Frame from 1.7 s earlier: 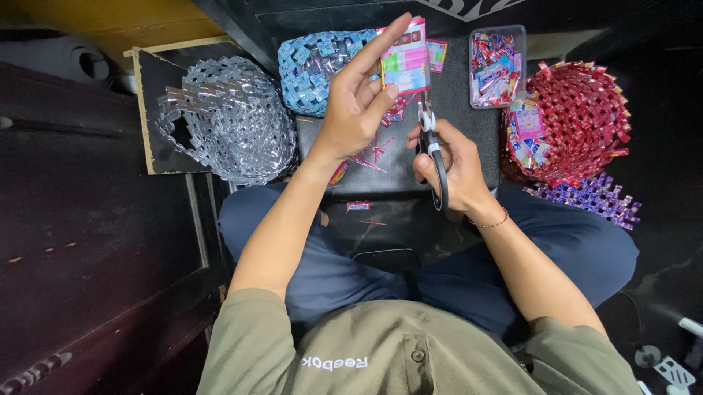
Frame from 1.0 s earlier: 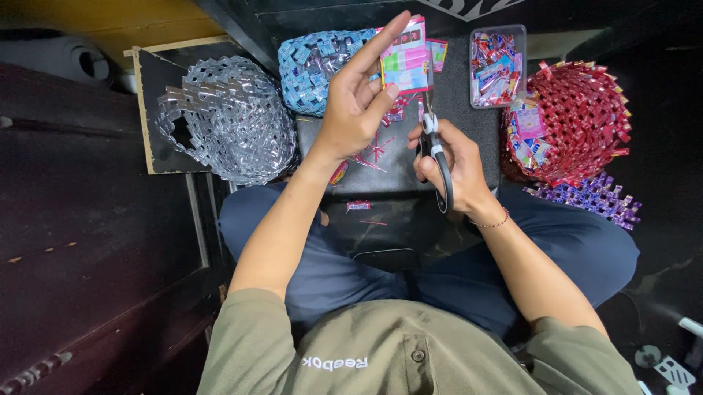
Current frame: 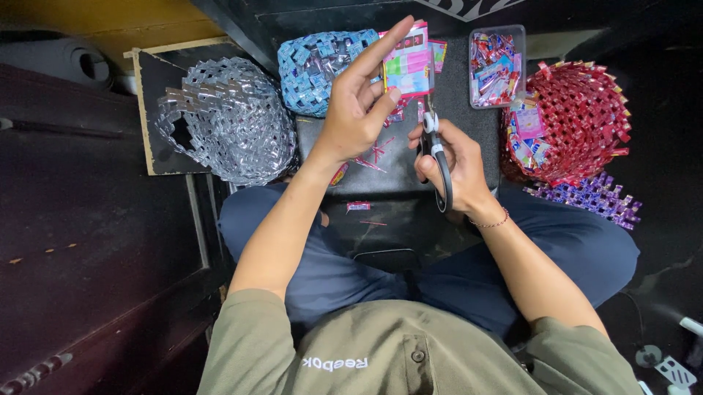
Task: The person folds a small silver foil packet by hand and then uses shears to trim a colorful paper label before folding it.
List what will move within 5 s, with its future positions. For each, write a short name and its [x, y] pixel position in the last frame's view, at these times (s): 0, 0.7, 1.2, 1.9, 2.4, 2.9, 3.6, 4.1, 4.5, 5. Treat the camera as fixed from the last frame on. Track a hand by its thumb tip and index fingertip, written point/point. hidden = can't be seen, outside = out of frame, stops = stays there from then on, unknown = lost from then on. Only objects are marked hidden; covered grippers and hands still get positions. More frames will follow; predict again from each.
black and white scissors: [432, 126] [432, 125] [432, 125] [431, 125] [444, 114] [515, 79] [503, 78] [468, 98] [486, 90] [496, 83]
pink foil-lined sachet: [408, 61] [408, 60] [408, 60] [408, 61] [406, 58] [431, 107] [436, 117] [424, 102] [421, 102] [443, 99]
left hand: [395, 101]/[404, 28] [395, 103]/[404, 28] [395, 103]/[407, 28] [396, 102]/[408, 28] [396, 100]/[403, 26] [403, 133]/[429, 38] [422, 124]/[443, 70] [421, 98]/[413, 53] [428, 103]/[416, 57] [440, 116]/[429, 74]
right hand: [417, 159]/[415, 135] [415, 159]/[417, 134] [412, 160]/[417, 141] [412, 159]/[418, 142] [425, 144]/[426, 135] [471, 110]/[483, 95] [467, 114]/[475, 99] [437, 138]/[442, 115] [447, 121]/[455, 112] [457, 118]/[466, 104]

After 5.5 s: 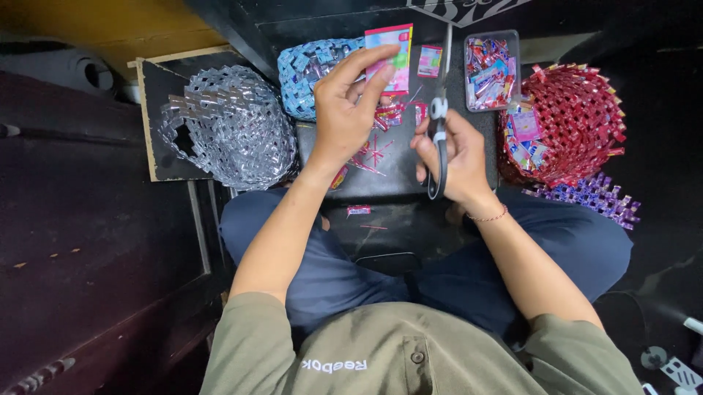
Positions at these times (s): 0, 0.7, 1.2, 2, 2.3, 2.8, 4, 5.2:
black and white scissors: [438, 111] [415, 126] [416, 124] [417, 123] [417, 123] [416, 124] [423, 128] [416, 146]
left hand: [392, 75]/[397, 49] [402, 89]/[398, 40] [404, 93]/[401, 42] [406, 95]/[401, 45] [406, 96]/[402, 45] [406, 96]/[399, 42] [400, 94]/[377, 25] [394, 95]/[374, 27]
right hand: [418, 141]/[420, 128] [402, 160]/[405, 140] [401, 159]/[406, 139] [401, 160]/[406, 140] [399, 158]/[405, 141] [398, 160]/[406, 142] [396, 148]/[432, 132] [417, 123]/[416, 114]

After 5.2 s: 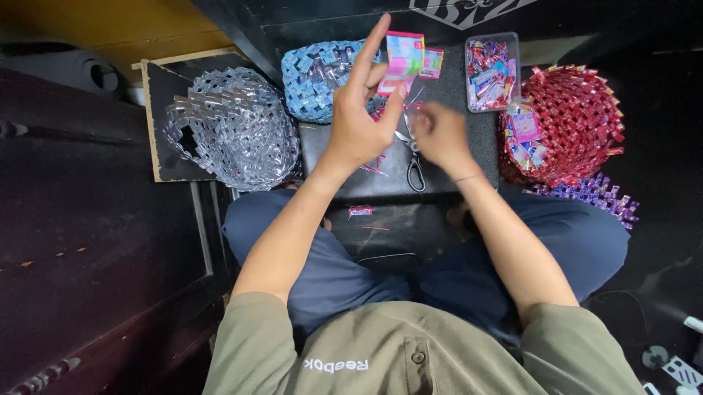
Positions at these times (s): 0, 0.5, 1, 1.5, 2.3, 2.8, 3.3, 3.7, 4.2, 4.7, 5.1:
pink foil-lined sachet: [402, 63] [429, 104] [441, 101] [444, 102] [446, 102] [446, 103] [446, 103] [446, 103] [436, 103] [430, 101] [430, 102]
left hand: [398, 93]/[380, 23] [427, 108]/[441, 90] [437, 109]/[446, 94] [436, 108]/[449, 93] [434, 110]/[448, 94] [433, 110]/[447, 96] [432, 108]/[448, 95] [432, 108]/[449, 95] [427, 103]/[447, 88] [434, 104]/[433, 70] [431, 100]/[431, 72]
right hand: [420, 122]/[419, 113] [444, 91]/[450, 79] [448, 108]/[464, 77] [443, 112]/[457, 82] [446, 110]/[455, 84] [448, 109]/[453, 85] [457, 108]/[455, 87] [455, 106]/[454, 87] [455, 98]/[458, 95] [452, 101]/[458, 96] [456, 99]/[462, 86]

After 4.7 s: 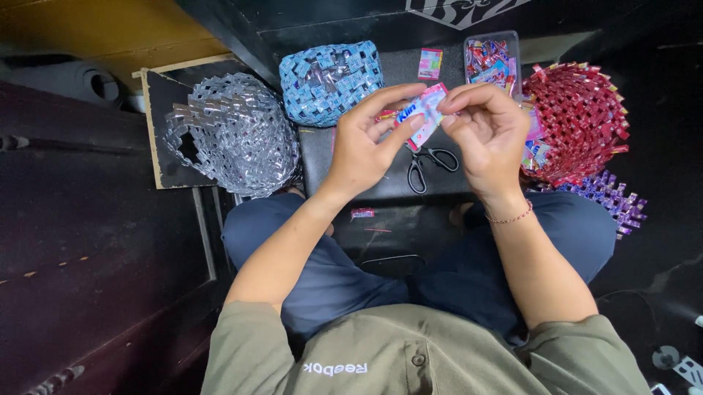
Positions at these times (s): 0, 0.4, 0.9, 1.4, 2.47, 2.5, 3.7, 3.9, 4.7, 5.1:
pink foil-lined sachet: [422, 115] [422, 115] [421, 112] [430, 117] [431, 119] [431, 119] [434, 103] [434, 103] [427, 100] [424, 100]
left hand: [426, 118]/[422, 85] [422, 114]/[421, 86] [434, 124]/[429, 92] [438, 134]/[434, 100] [441, 137]/[437, 103] [441, 137]/[437, 104] [436, 125]/[435, 103] [434, 120]/[433, 106] [426, 117]/[430, 110] [424, 114]/[423, 107]
right hand: [443, 114]/[449, 109] [448, 112]/[454, 98] [440, 116]/[455, 96] [449, 122]/[463, 95] [446, 121]/[462, 98] [446, 121]/[462, 98] [446, 110]/[459, 94] [445, 109]/[452, 92] [436, 116]/[444, 93] [442, 109]/[447, 99]

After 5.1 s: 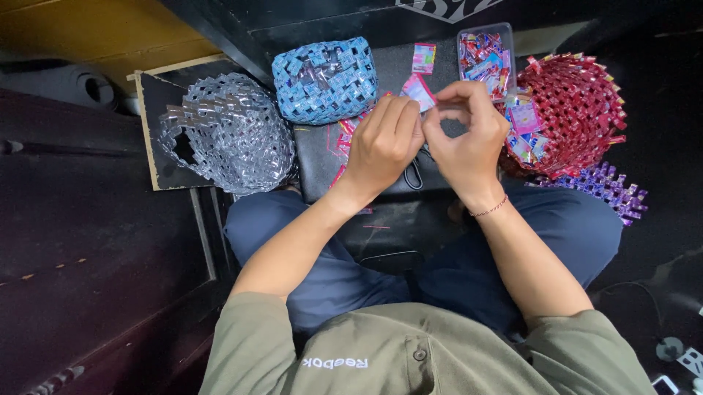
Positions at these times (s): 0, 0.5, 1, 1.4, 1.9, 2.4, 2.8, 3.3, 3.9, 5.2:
pink foil-lined sachet: [418, 94] [423, 97] [425, 104] [426, 103] [435, 101] [426, 100] [428, 102] [439, 110] [426, 116] [432, 135]
left hand: [419, 108]/[418, 101] [420, 109]/[416, 104] [407, 108]/[421, 81] [411, 105]/[422, 81] [427, 115]/[422, 79] [411, 103]/[409, 95] [416, 109]/[420, 99] [407, 105]/[422, 88] [422, 124]/[415, 107] [431, 142]/[435, 103]
right hand: [436, 103]/[441, 93] [436, 109]/[417, 92] [432, 100]/[426, 81] [428, 101]/[422, 91] [437, 97]/[439, 90] [423, 118]/[426, 109] [431, 117]/[425, 112] [454, 106]/[435, 111] [444, 130]/[427, 129] [432, 134]/[446, 99]

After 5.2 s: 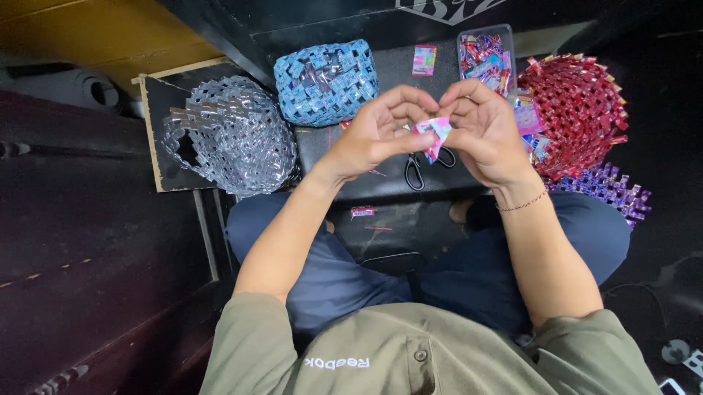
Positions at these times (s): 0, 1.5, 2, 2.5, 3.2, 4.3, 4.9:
pink foil-lined sachet: [432, 136] [438, 108] [424, 103] [437, 104] [418, 96] [439, 101] [424, 115]
left hand: [431, 143]/[434, 104] [432, 126]/[433, 111] [415, 110]/[412, 100] [430, 119]/[424, 112] [403, 103]/[400, 120] [426, 109]/[420, 75] [415, 108]/[415, 111]
right hand: [432, 135]/[445, 101] [446, 106]/[449, 96] [420, 132]/[438, 91] [445, 103]/[453, 104] [428, 105]/[430, 109] [456, 103]/[460, 99] [447, 108]/[451, 116]

